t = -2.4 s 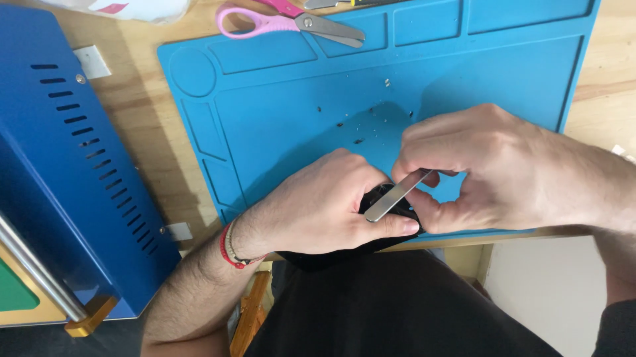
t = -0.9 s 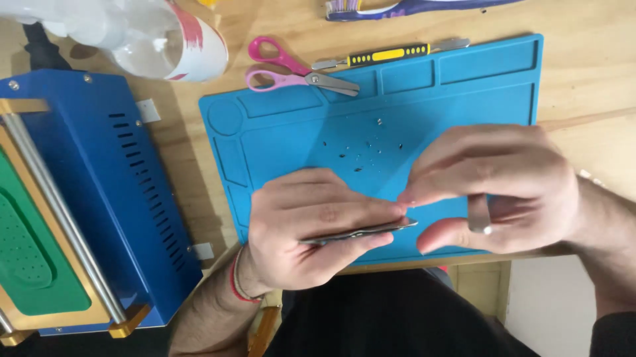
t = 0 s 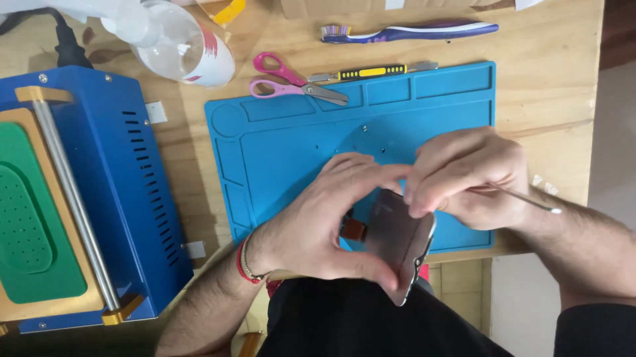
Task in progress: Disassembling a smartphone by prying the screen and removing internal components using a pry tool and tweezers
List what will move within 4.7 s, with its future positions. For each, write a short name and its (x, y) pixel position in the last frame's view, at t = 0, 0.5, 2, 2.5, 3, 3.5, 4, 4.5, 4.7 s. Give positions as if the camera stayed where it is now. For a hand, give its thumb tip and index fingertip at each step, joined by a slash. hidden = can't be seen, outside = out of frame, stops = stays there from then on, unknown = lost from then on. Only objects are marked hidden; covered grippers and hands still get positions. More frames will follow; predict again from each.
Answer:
black smartphone screen panel: (394, 238) (358, 187) (356, 214) (360, 215) (369, 216) (356, 213) (356, 221) stops
metal scalpel: (512, 194) (444, 161) (425, 234) (447, 205) (447, 176) (454, 103) (427, 132) (463, 105) (446, 114)
left hand: (393, 289)/(415, 181) (366, 178)/(359, 176) (374, 208)/(376, 204) (380, 218)/(372, 225) (384, 210)/(378, 219) (390, 185)/(387, 188) (394, 190)/(392, 170) (395, 192)/(391, 194) (396, 194)/(401, 184)
right hand: (431, 207)/(416, 209) (400, 196)/(390, 173) (402, 199)/(404, 198) (431, 211)/(403, 206) (427, 189)/(422, 189) (473, 63)/(441, 103) (412, 140)/(416, 128) (454, 94)/(463, 87) (433, 109)/(442, 100)

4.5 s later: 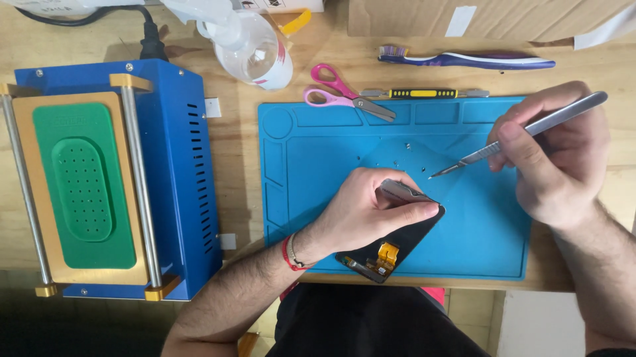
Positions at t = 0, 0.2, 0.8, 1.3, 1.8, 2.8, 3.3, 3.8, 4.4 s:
metal scalpel: (515, 136) (496, 142) (547, 125) (534, 101) (509, 114) (521, 184) (515, 193) (512, 184) (504, 165)
left hand: (436, 212)/(429, 213) (437, 214)/(442, 204) (439, 216)/(441, 203) (436, 213)/(432, 207) (435, 205)/(435, 201) (439, 250)/(431, 241) (438, 249)/(432, 240) (437, 250)/(429, 240) (435, 244)/(429, 232)
right hand: (508, 124)/(518, 118) (483, 136)/(493, 128) (564, 106)/(541, 109) (543, 99)/(528, 99) (496, 132)/(484, 138) (454, 233)/(454, 219) (451, 231)/(451, 221) (454, 224)/(445, 224) (447, 228)/(449, 205)

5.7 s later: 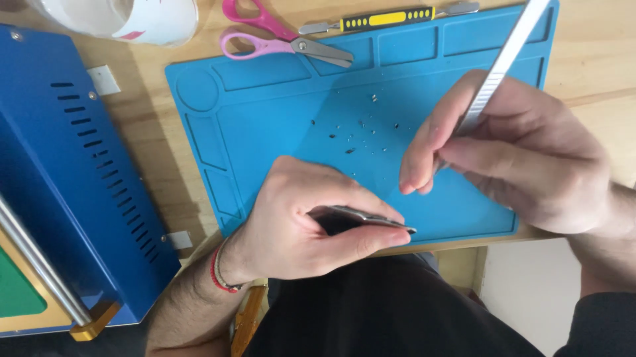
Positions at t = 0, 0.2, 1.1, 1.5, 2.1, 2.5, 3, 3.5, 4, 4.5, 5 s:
black smartphone screen panel: (358, 220) (334, 281) (312, 208) (308, 201) (305, 198) (307, 199) (309, 199) (311, 201) (321, 214) (324, 243) (348, 295)
metal scalpel: (485, 96) (518, 84) (517, 305) (499, 311) (491, 298) (491, 299) (491, 301) (485, 298) (484, 298) (506, 247) (488, 161)
left hand: (404, 241)/(398, 226) (387, 295)/(375, 267) (404, 255)/(404, 236) (407, 249)/(404, 233) (400, 248)/(398, 225) (401, 248)/(397, 224) (401, 244)/(400, 226) (403, 247)/(402, 228) (396, 279)/(406, 250) (389, 279)/(399, 279) (401, 286)/(383, 275)
right hand: (447, 150)/(442, 150) (493, 132)/(501, 145) (417, 237)/(445, 235) (429, 241)/(426, 252) (438, 227)/(421, 244) (429, 231)/(421, 251) (428, 227)/(424, 247) (442, 230)/(425, 248) (449, 266)/(438, 258) (461, 203)/(484, 182) (405, 139)/(412, 126)

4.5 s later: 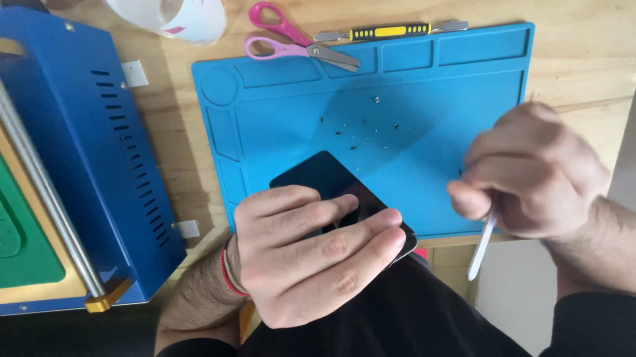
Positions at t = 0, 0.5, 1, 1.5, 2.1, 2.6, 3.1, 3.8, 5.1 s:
black smartphone screen panel: (340, 203) (357, 254) (354, 242) (344, 214) (334, 227) (337, 129) (281, 134) (303, 159) (307, 162)
metal scalpel: (491, 223) (475, 152) (443, 134) (446, 124) (403, 168) (492, 71) (494, 95) (494, 127) (481, 165)
left hand: (394, 230)/(402, 234) (402, 249)/(388, 232) (403, 244)/(386, 226) (392, 234)/(389, 213) (337, 122)/(374, 194) (411, 215)/(416, 164) (369, 150)/(376, 147) (378, 192)/(386, 174) (381, 173)/(384, 160)
right hand: (453, 186)/(472, 169) (405, 132)/(412, 122) (411, 114)/(394, 125) (407, 120)/(398, 118) (374, 187)/(371, 167) (440, 111)/(436, 103) (457, 96)/(418, 111) (406, 159)/(407, 128) (415, 124)/(411, 119)

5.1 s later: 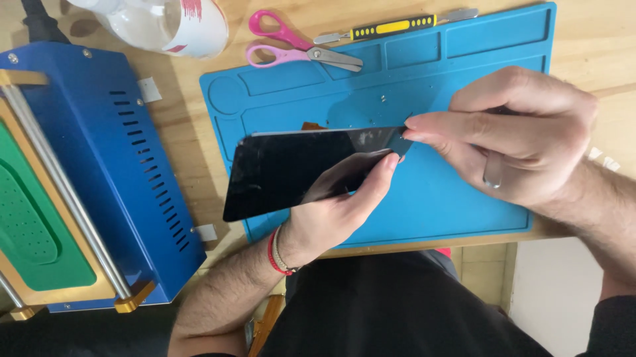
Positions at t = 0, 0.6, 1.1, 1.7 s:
black smartphone screen panel: (313, 169) (277, 146) (295, 161) (318, 193)
metal scalpel: (494, 167) (455, 148) (496, 81) (482, 145)
left hand: (391, 176)/(394, 162) (368, 145)/(357, 146) (386, 166)/(387, 159) (393, 177)/(396, 170)
right hand: (421, 126)/(416, 120) (414, 163)/(418, 156) (425, 96)/(427, 88) (421, 136)/(417, 138)

